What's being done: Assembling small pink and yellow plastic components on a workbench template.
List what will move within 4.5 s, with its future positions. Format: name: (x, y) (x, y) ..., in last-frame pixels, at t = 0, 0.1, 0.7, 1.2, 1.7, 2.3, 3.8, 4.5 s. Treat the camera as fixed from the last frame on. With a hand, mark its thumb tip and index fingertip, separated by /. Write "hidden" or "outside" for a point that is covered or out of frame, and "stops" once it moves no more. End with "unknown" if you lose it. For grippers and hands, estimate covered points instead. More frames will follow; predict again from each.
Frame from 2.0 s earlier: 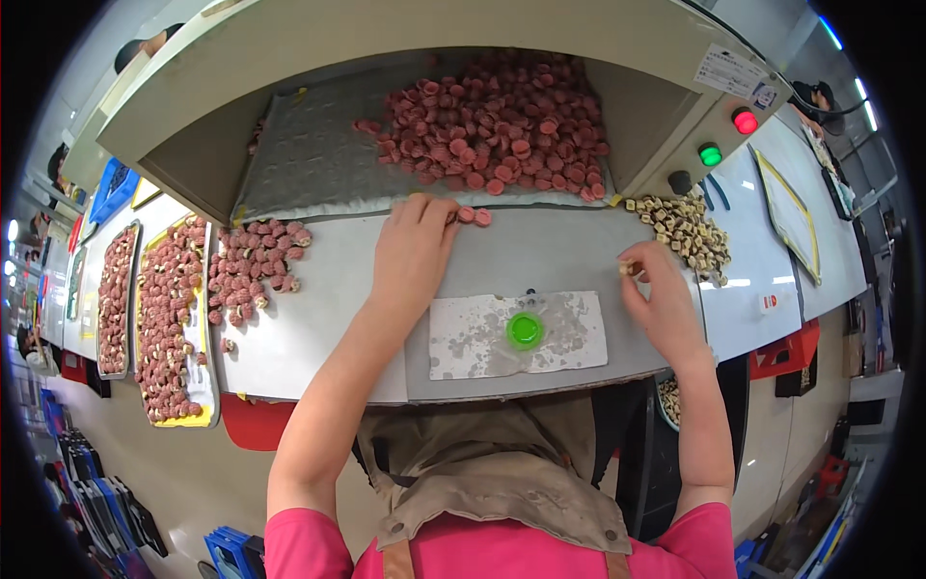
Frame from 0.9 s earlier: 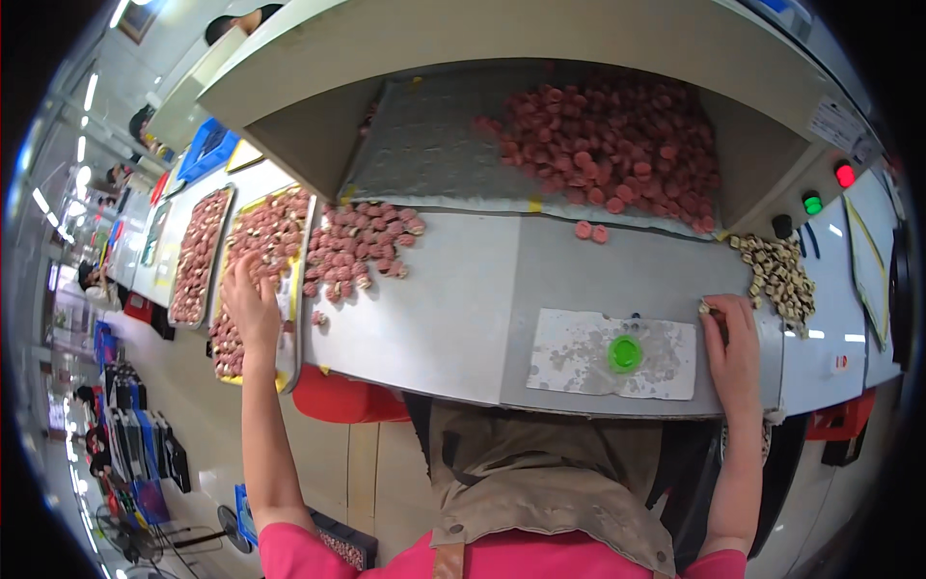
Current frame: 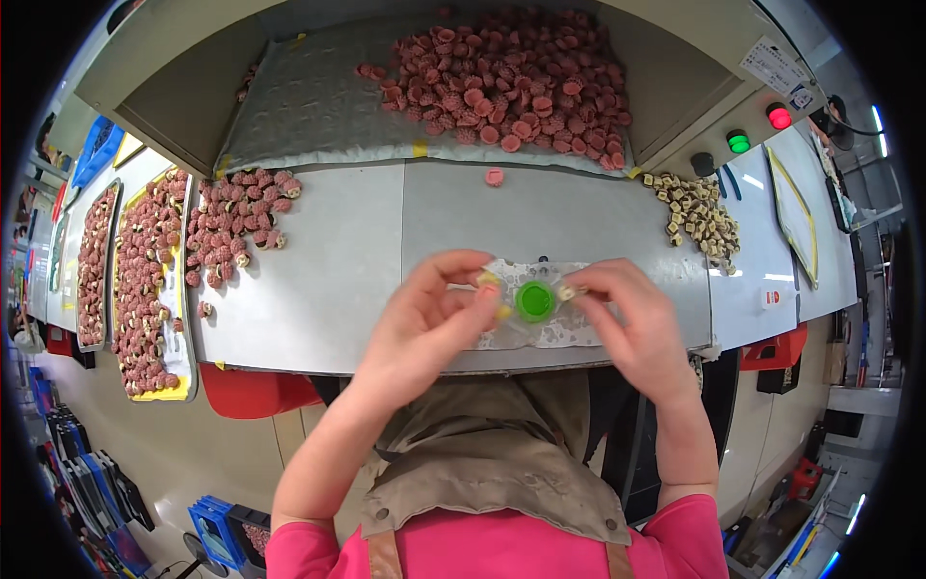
pink plastic cap: (488, 291) (498, 302) (495, 297) (480, 297) (477, 299) (483, 302) (516, 330) hidden
cream and brown figure head: (567, 292) (539, 302) (546, 301) (551, 301) (522, 299) (490, 303) (515, 325) hidden
left hand: (487, 299)/(487, 276) (498, 310)/(501, 284) (488, 309)/(500, 280) (452, 301)/(480, 275) (470, 309)/(483, 274) (463, 299)/(485, 281) (507, 313)/(524, 281) (499, 309)/(505, 278)
right hand: (585, 298)/(579, 280) (561, 312)/(556, 294) (545, 310)/(534, 293) (560, 316)/(559, 293) (532, 312)/(529, 285) (508, 314)/(503, 290) (510, 355)/(515, 314) (532, 331)/(521, 298)

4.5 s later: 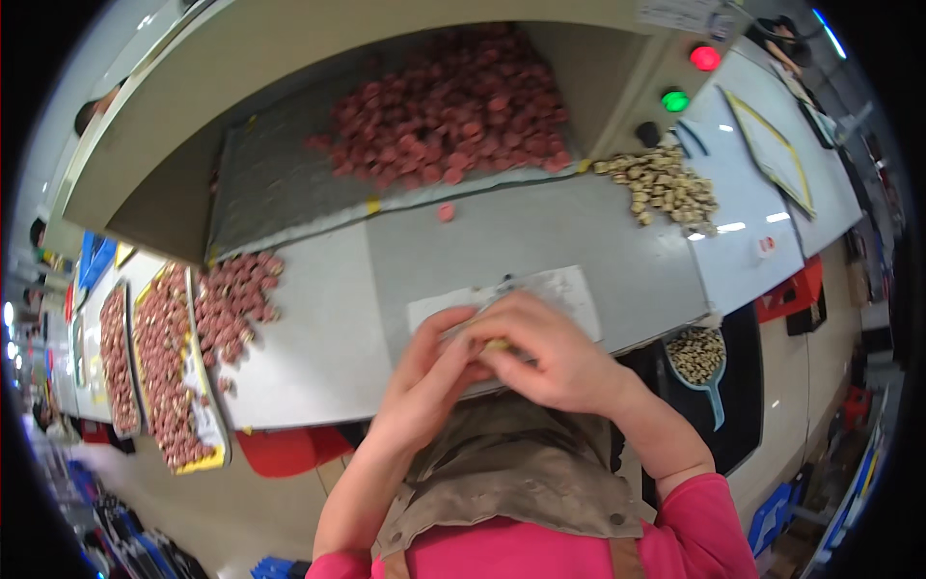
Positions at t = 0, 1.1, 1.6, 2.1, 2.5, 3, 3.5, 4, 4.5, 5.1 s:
pink plastic cap: (446, 211) (411, 248) (463, 322) (457, 325) (461, 326) (468, 333) (473, 328) (494, 353) (497, 346) (487, 345)
cream and brown figure head: hidden (635, 225) (550, 231) (524, 280) (512, 297) (495, 320) (470, 330) (492, 355) (486, 348) hidden
left hand: (460, 339)/(468, 308) (412, 256)/(410, 232) (437, 328)/(451, 297) (428, 333)/(445, 304) (433, 333)/(450, 305) (435, 335)/(459, 312) (452, 344)/(453, 313) (468, 349)/(472, 303) (479, 339)/(495, 308) (466, 341)/(473, 308)
right hand: (496, 353)/(477, 326) (630, 235)/(635, 218) (558, 250)/(564, 223) (542, 287)/(536, 271) (516, 333)/(502, 317) (506, 332)/(498, 309) (480, 348)/(476, 322) (487, 377)/(478, 343) (491, 368)/(485, 328) (502, 352)/(485, 327)

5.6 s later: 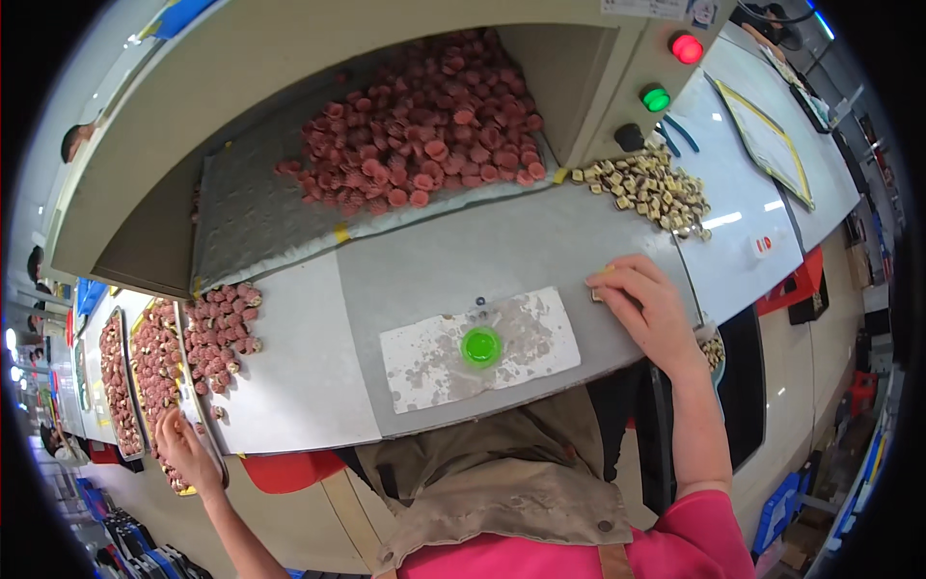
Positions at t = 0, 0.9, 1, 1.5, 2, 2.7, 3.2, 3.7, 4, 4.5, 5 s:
pink plastic cap: hidden hidden hidden (424, 362) (422, 364) (431, 366) (431, 365) (446, 389) (450, 392) (450, 384) hidden
cream and brown figure head: (596, 294) (579, 289) (589, 297) (573, 288) (470, 352) (465, 355) (438, 364) (454, 390) (460, 393) (445, 383) hidden
left hand: (180, 420)/(174, 410) (355, 262)/(346, 238) (353, 301)/(354, 268) (401, 362)/(429, 337) (405, 370)/(423, 341) (407, 368)/(432, 349) (419, 370)/(436, 350) (429, 386)/(439, 338) (433, 394)/(442, 344) (422, 373)/(446, 338) (434, 377)/(444, 341)
right hand: (610, 298)/(603, 278) (580, 292)/(579, 275) (593, 302)/(590, 284) (587, 293)/(580, 277) (487, 358)/(473, 343) (474, 365)/(467, 348) (447, 378)/(439, 356) (453, 409)/(443, 367) (455, 419)/(442, 384) (457, 405)/(444, 374) (463, 394)/(442, 372)

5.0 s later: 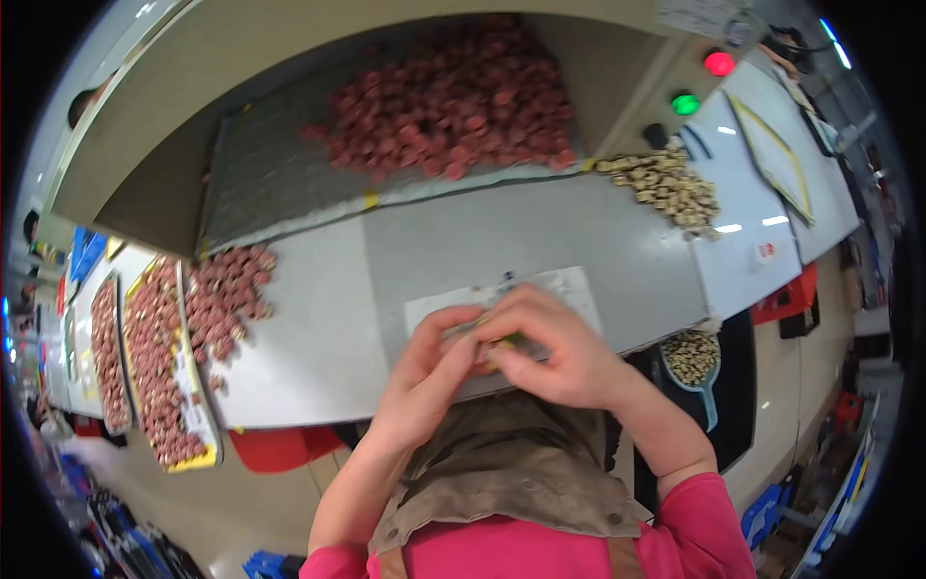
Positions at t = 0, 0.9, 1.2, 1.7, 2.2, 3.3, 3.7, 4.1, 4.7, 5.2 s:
pink plastic cap: hidden hidden hidden (412, 208) (454, 326) (448, 335) (449, 335) (448, 336) (459, 342) (464, 343)
cream and brown figure head: hidden hidden hidden (629, 269) (599, 272) (593, 267) (592, 270) (559, 291) (499, 327) (468, 348)
left hand: (468, 345)/(475, 310) (300, 304)/(295, 282) (441, 197)/(436, 170) (425, 221)/(413, 200) (436, 329)/(454, 308) (423, 334)/(443, 313) (420, 335)/(447, 312) (424, 342)/(443, 313) (443, 346)/(459, 319) (447, 344)/(468, 327)
right hand: (497, 364)/(478, 339) (663, 192)/(662, 176) (652, 229)/(652, 212) (629, 276)/(634, 261) (598, 285)/(597, 264) (605, 273)/(596, 255) (601, 281)/(599, 259) (571, 301)/(565, 284) (516, 335)/(504, 321) (483, 356)/(475, 334)

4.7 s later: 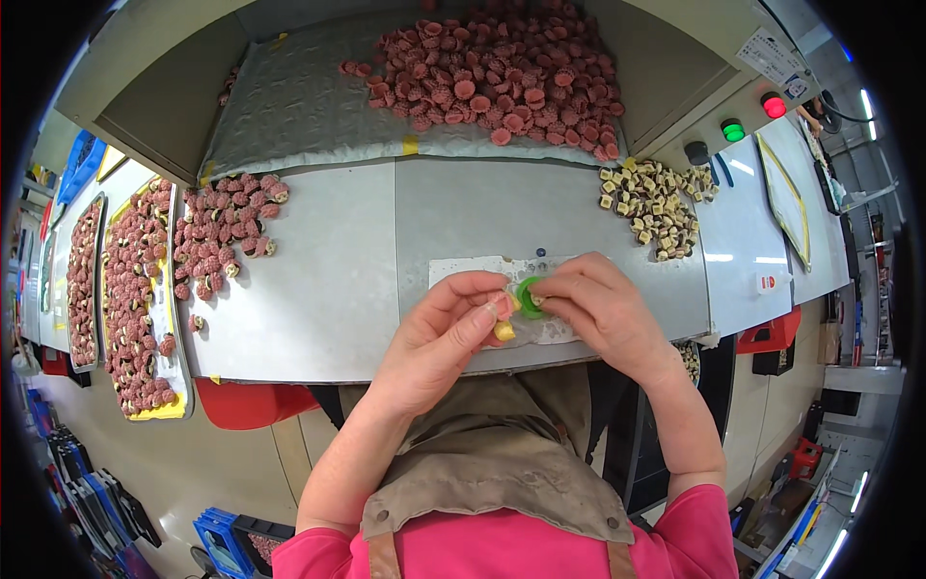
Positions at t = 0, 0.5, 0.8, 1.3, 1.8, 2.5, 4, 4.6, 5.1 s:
pink plastic cap: (501, 305) (505, 308) (510, 309) (522, 329) (537, 335) (541, 328) hidden hidden hidden
cream and brown figure head: (537, 298) (515, 313) (519, 310) (529, 334) (543, 338) (533, 327) hidden hidden hidden
cream and brown figure head: hidden hidden hidden hidden hidden hidden hidden (634, 265) (545, 294)
left hand: (486, 307)/(501, 282) (490, 305)/(509, 293) (496, 321)/(500, 292) (512, 328)/(517, 282) (526, 328)/(528, 281) (523, 316)/(529, 289) (461, 118)/(450, 96) (477, 270)/(493, 254) (472, 294)/(494, 274)
right hand: (552, 309)/(544, 293) (528, 324)/(527, 298) (524, 324)/(526, 299) (522, 358)/(529, 310) (534, 363)/(535, 321) (550, 346)/(547, 311) (645, 274)/(647, 255) (645, 274)/(641, 257) (557, 308)/(553, 289)

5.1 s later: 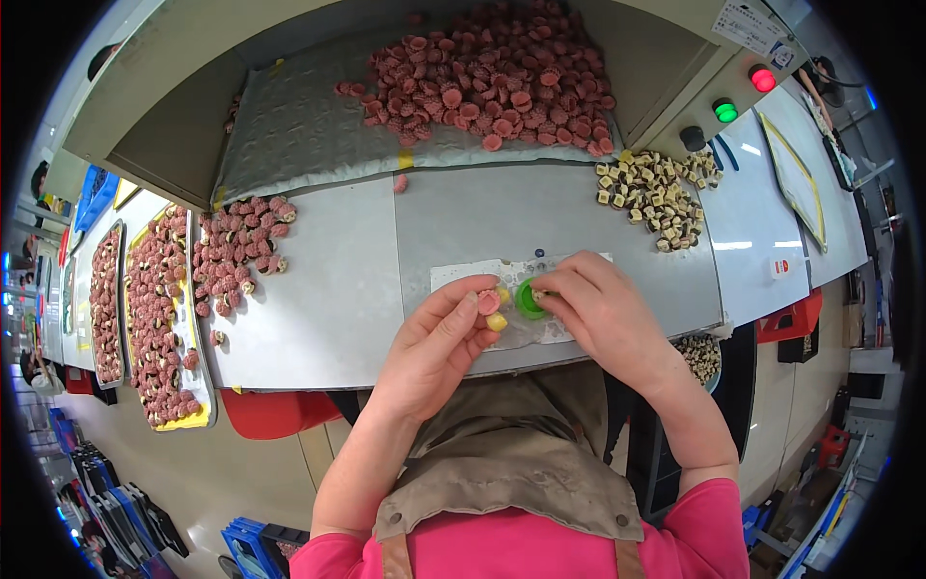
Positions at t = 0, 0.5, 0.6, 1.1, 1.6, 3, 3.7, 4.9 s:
pink plastic cap: (488, 301) (488, 303) (491, 306) (498, 313) (507, 319) (527, 337) (529, 331) hidden
cream and brown figure head: (538, 294) (535, 297) (540, 295) (507, 319) (511, 322) (532, 340) (520, 331) hidden
left hand: (463, 298)/(487, 278) (471, 308)/(488, 284) (477, 313)/(490, 286) (481, 307)/(500, 295) (487, 312)/(498, 288) (514, 342)/(523, 291) (508, 320)/(519, 288) (387, 218)/(379, 186)
right hand: (551, 307)/(545, 288) (551, 307)/(543, 291) (551, 308)/(544, 292) (523, 324)/(516, 308) (514, 337)/(520, 305) (518, 367)/(527, 321) (537, 348)/(530, 319) (638, 232)/(639, 222)

